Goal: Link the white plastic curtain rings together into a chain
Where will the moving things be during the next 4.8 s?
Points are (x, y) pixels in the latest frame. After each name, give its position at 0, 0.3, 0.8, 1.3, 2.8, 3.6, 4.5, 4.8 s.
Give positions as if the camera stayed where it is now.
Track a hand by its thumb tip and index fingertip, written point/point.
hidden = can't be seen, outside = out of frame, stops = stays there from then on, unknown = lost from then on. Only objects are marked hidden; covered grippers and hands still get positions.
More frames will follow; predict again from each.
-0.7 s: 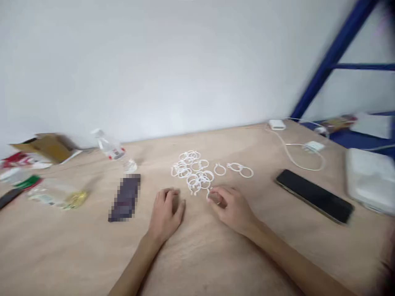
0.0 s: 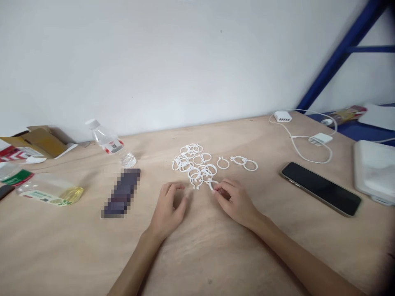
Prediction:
white plastic curtain ring: (215, 187) (206, 191) (201, 191) (206, 195) (189, 190) (200, 201) stops
white plastic curtain ring: hidden hidden hidden hidden (204, 171) (193, 191) (190, 192) (190, 192)
left hand: (187, 195)/(186, 190) (206, 196)/(203, 185) (205, 195)/(205, 185) (210, 198)/(214, 194) (192, 195)/(197, 183) (198, 194)/(198, 190) (194, 193)/(198, 199) (193, 191)/(193, 202)
right hand: (216, 190)/(216, 195) (210, 191)/(210, 200) (213, 185)/(209, 186) (211, 186)/(212, 195) (211, 177)/(207, 175) (202, 185)/(199, 184) (200, 183)/(197, 186) (202, 179)/(197, 190)

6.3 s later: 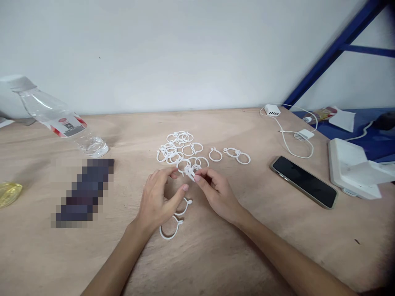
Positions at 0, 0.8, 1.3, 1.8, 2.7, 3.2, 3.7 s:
white plastic curtain ring: (190, 172) (182, 190) (180, 188) (176, 189) (185, 183) stops
white plastic curtain ring: hidden hidden (195, 178) (196, 179) (187, 182) (184, 187) (185, 195)
left hand: (183, 184)/(180, 170) (187, 192)/(184, 183) (182, 187)/(176, 202) (179, 186)/(171, 200) (178, 180)/(186, 181) (188, 195)/(186, 196) (189, 196)/(180, 210)
right hand: (195, 175)/(193, 180) (189, 178)/(185, 184) (192, 176)/(187, 191) (197, 185)/(198, 177) (191, 181)/(187, 186) (189, 187)/(183, 189) (188, 194)/(181, 197)

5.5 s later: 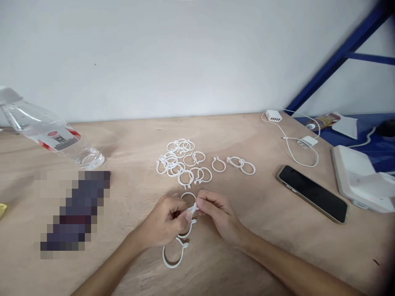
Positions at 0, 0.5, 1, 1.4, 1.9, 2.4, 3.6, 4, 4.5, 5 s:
white plastic curtain ring: (191, 211) (189, 210) (187, 209) (185, 207) (195, 221) stops
white plastic curtain ring: (186, 178) (186, 178) (188, 177) (189, 179) (192, 180) (188, 183) (190, 186) (192, 175) (177, 195) (180, 196)
right hand: (197, 199)/(201, 215) (198, 187)/(193, 187) (190, 187)/(187, 187) (196, 182)/(194, 182) (202, 179)/(200, 180) (192, 185)/(189, 176) (196, 185)/(194, 182) (199, 174)/(200, 169) (188, 190)/(186, 189) (184, 191)/(187, 198)

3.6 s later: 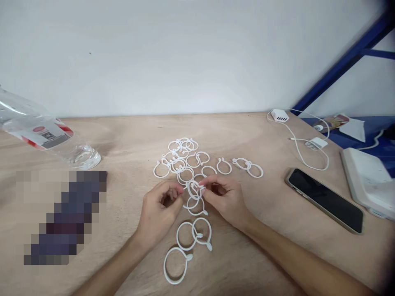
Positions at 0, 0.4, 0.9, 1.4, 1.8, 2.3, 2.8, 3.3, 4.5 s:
white plastic curtain ring: (194, 190) (197, 178) (180, 202) (184, 203) (184, 213) (173, 236) stops
white plastic curtain ring: hidden hidden (208, 174) (208, 174) (208, 174) (207, 172) (190, 192) (185, 193) (182, 203)
left hand: (182, 195)/(184, 194) (178, 185)/(179, 182) (188, 197)/(189, 206) (190, 200)/(183, 214) (190, 210)/(196, 208) (193, 206)/(195, 206) (193, 199)/(188, 180) (192, 200)/(187, 189) (188, 200)/(181, 212)
right hand: (201, 189)/(198, 186) (205, 177)/(206, 172) (193, 196)/(190, 194) (190, 197)/(192, 205) (211, 179)/(208, 181) (204, 178)/(201, 178) (194, 190)/(192, 196) (197, 186)/(195, 195) (196, 188)/(190, 196)

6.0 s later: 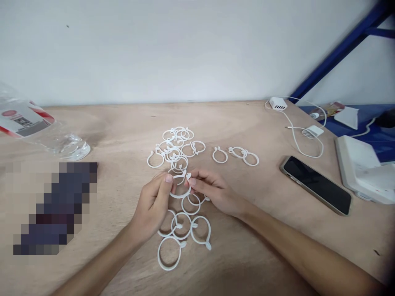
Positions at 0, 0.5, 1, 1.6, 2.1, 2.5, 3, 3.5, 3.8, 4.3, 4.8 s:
white plastic curtain ring: (180, 187) (182, 185) (178, 186) (186, 193) (175, 226) stops
white plastic curtain ring: (177, 175) (177, 175) (177, 175) (177, 175) (177, 188) (187, 181) (186, 179) (184, 181) (185, 181) (184, 198) (184, 198)
white plastic curtain ring: (220, 155) (220, 155) (220, 155) (220, 155) (220, 155) (220, 155) (220, 155) (220, 155) (220, 155) (198, 157) (179, 182)
left hand: (173, 173)/(172, 195) (179, 179)/(183, 189) (184, 184)/(180, 202) (170, 177)/(171, 184) (172, 183)/(175, 180) (180, 178)/(187, 178) (186, 186)/(190, 176) (185, 186)/(190, 176) (185, 185)/(191, 177) (187, 192)/(188, 182) (179, 182)/(183, 187)
right hand: (189, 179)/(187, 188) (187, 181)/(178, 184) (192, 174)/(181, 180) (194, 179)/(195, 191) (184, 184)/(184, 184) (189, 176)/(188, 176) (192, 178)/(187, 175) (192, 172)/(191, 180) (200, 163)/(201, 171) (205, 160)/(204, 165) (185, 182)/(178, 182)

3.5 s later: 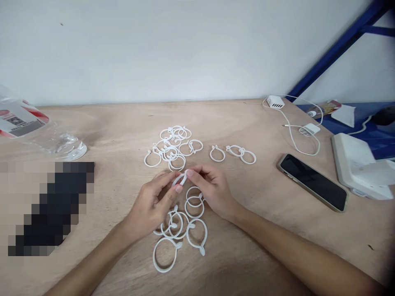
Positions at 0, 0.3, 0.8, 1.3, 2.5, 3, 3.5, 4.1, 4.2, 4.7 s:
white plastic curtain ring: (180, 179) (181, 179) (180, 196) (180, 196) hidden hidden hidden hidden hidden hidden
white plastic curtain ring: (217, 155) (217, 155) (193, 155) (174, 181) (177, 186) (180, 196) (170, 240) stops
white plastic curtain ring: (236, 151) (236, 151) (236, 151) (236, 151) (236, 151) (227, 153) (217, 155) (177, 183) stops
left hand: (181, 184)/(187, 175) (181, 184)/(187, 176) (183, 191)/(185, 181) (175, 180)/(179, 186) (181, 186)/(173, 200) (186, 195)/(182, 199) (179, 188)/(185, 184) (179, 184)/(183, 179) (180, 185)/(184, 177) (183, 189)/(187, 176)
right hand: (188, 170)/(188, 179) (196, 162)/(197, 170) (201, 158)/(201, 163) (181, 181)/(175, 180) (184, 178)/(180, 183) (213, 151)/(215, 146) (204, 155)/(203, 155) (188, 171)/(184, 176) (190, 169)/(186, 178) (189, 173)/(190, 179)

